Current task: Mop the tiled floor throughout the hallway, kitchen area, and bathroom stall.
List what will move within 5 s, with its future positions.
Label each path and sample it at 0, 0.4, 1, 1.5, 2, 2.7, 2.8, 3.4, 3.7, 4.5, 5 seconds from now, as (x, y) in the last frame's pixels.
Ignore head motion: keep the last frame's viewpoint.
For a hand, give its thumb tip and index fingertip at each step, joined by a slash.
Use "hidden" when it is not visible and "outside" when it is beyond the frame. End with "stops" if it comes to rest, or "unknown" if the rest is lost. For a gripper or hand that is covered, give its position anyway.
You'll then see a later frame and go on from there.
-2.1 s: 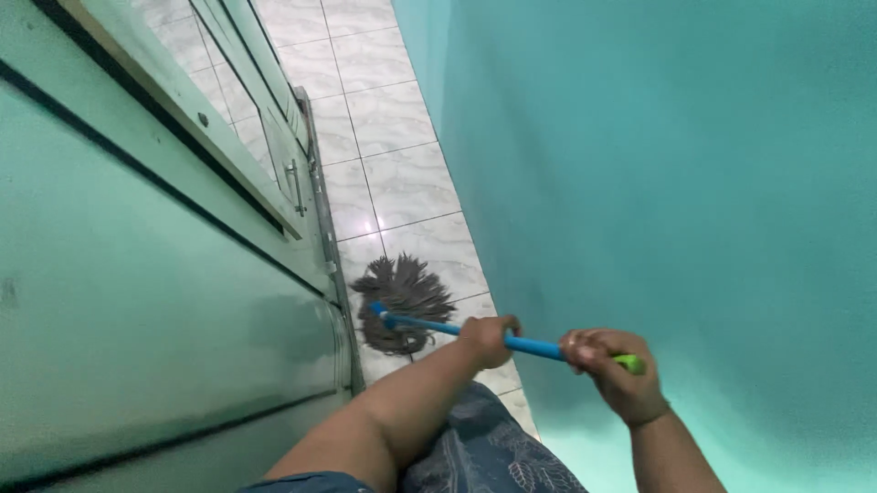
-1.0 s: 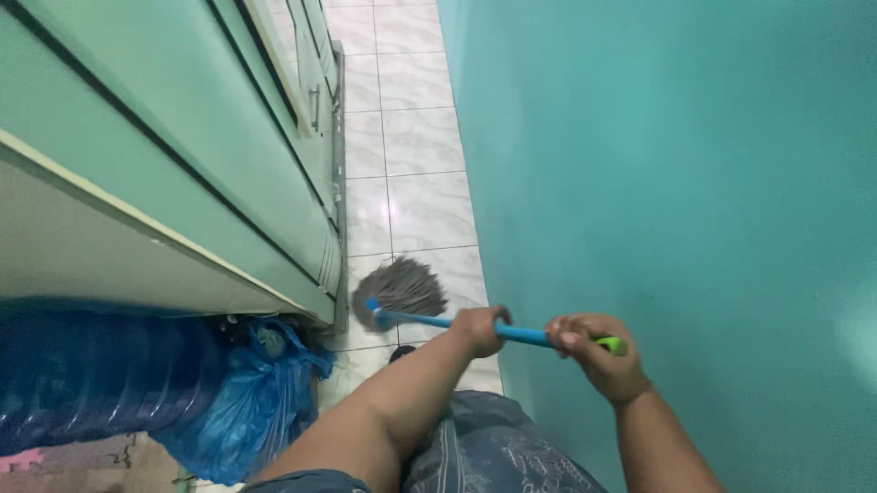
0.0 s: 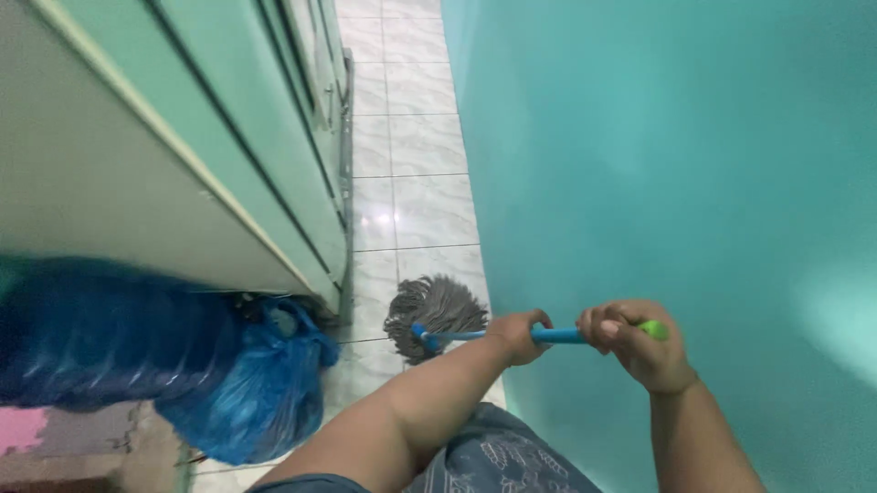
string mop with blue handle and green tip: (473, 336) (419, 410) (362, 431) (354, 423) (357, 414) (388, 446) (390, 468) outside outside outside outside
left hand: (549, 350)/(546, 329) (444, 414)/(437, 390) (434, 389)/(424, 358) (417, 375)/(401, 363) (415, 367)/(400, 354) (413, 439)/(410, 418) (416, 451)/(414, 437) outside outside outside outside
right hand: (605, 326)/(629, 344) (430, 430)/(453, 443) (390, 362)/(395, 383) (374, 328)/(396, 353) (369, 324)/(392, 348) (388, 470)/(398, 492) outside outside outside outside outside

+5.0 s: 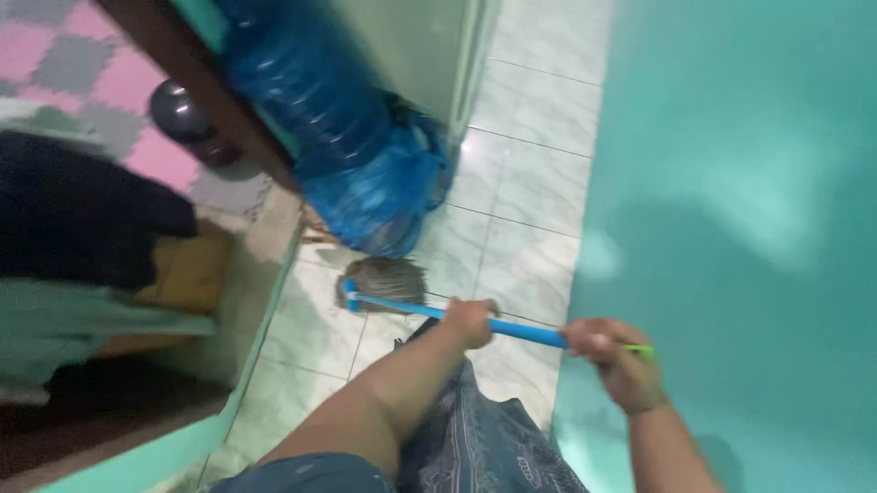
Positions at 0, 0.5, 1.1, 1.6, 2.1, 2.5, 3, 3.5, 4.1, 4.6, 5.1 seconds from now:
string mop with blue handle and green tip: (433, 312) (450, 318) (338, 334) (260, 356) (327, 391) (283, 420) outside outside outside outside outside
left hand: (486, 333)/(496, 318) (519, 340)/(533, 324) (428, 354)/(440, 329) (349, 394)/(378, 376) (406, 444)/(429, 431) (357, 452)/(373, 441) outside outside outside outside outside
right hand: (599, 341)/(589, 348) (625, 366)/(633, 374) (439, 401)/(451, 421) (288, 481)/outside outside outside outside outside outside outside outside

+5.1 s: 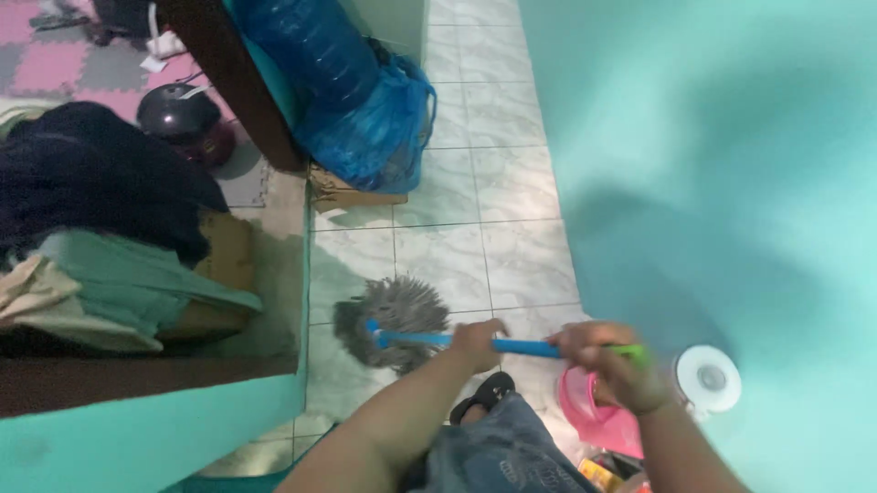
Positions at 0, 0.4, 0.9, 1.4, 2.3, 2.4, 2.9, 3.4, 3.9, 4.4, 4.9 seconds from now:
string mop with blue handle and green tip: (441, 340) (434, 366) (548, 388) (466, 416) outside outside outside outside outside outside outside
left hand: (499, 353)/(504, 339) (493, 402)/(502, 392) (596, 458)/(600, 449) (516, 451)/(523, 439) outside outside outside outside outside outside outside
right hand: (590, 353)/(595, 369) (565, 471)/(570, 462) outside outside outside outside outside outside outside outside outside

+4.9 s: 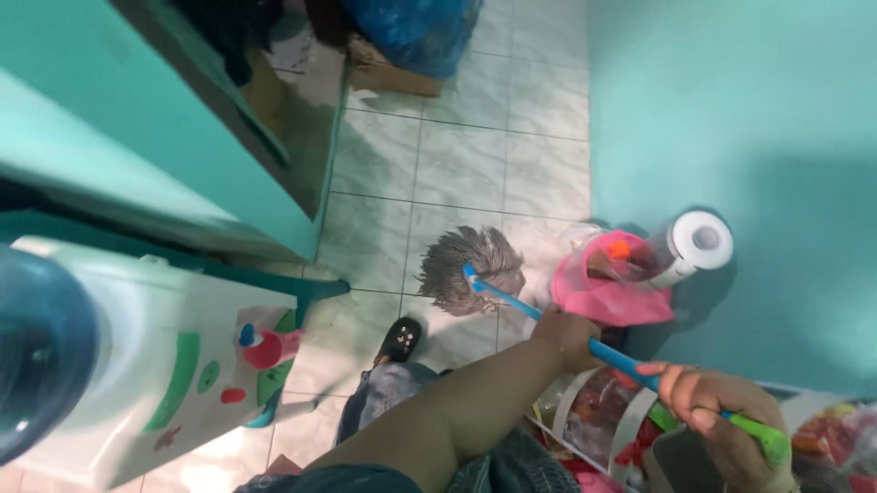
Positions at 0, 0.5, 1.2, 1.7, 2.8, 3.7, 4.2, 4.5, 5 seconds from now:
string mop with blue handle and green tip: (528, 311) (388, 292) (364, 247) (335, 199) (308, 177) (349, 228) (397, 289) (484, 341) (392, 399)
left hand: (599, 363)/(589, 354) (461, 320)/(452, 321) (467, 250)/(448, 270) (448, 169)/(415, 200) (406, 194)/(397, 213) (440, 241)/(424, 258) (481, 310)/(471, 317) (556, 376)/(550, 368) (455, 404)/(447, 404)
right hand: (697, 412)/(704, 429) (514, 370)/(525, 376) (550, 260)/(549, 272) unknown

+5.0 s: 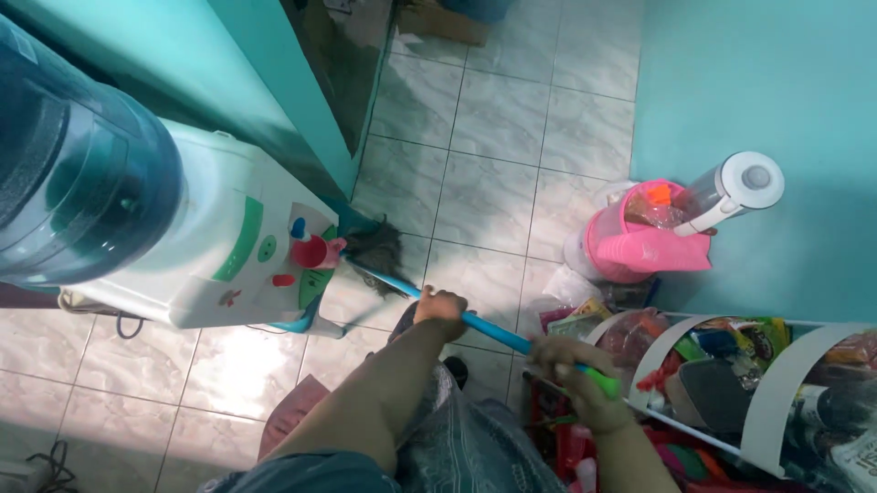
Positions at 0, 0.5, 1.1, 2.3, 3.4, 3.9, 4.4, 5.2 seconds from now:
string mop with blue handle and green tip: (411, 290) (481, 318) (395, 318) (378, 319) (432, 405) (396, 331) outside (321, 394)
left hand: (470, 315)/(461, 316) (537, 345)/(534, 341) (444, 352)/(441, 347) (401, 383)/(394, 375) (408, 466)/(408, 449) (383, 385)/(383, 377) outside (335, 433)/(344, 429)
right hand: (562, 371)/(565, 375) (680, 422)/(678, 424) (538, 421)/(540, 424) outside outside outside outside outside

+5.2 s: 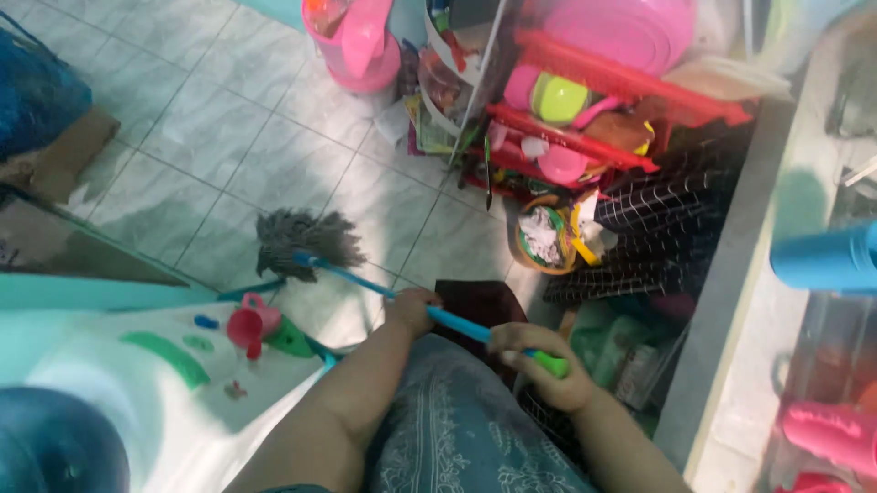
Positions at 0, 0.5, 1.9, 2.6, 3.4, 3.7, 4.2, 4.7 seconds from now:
string mop with blue handle and green tip: (385, 293) (471, 363) (506, 412) outside outside outside outside outside
left hand: (439, 312)/(440, 306) (530, 378)/(541, 369) (481, 369)/(468, 359) outside outside outside outside outside
right hand: (509, 359)/(508, 360) (664, 487)/(675, 488) outside unknown

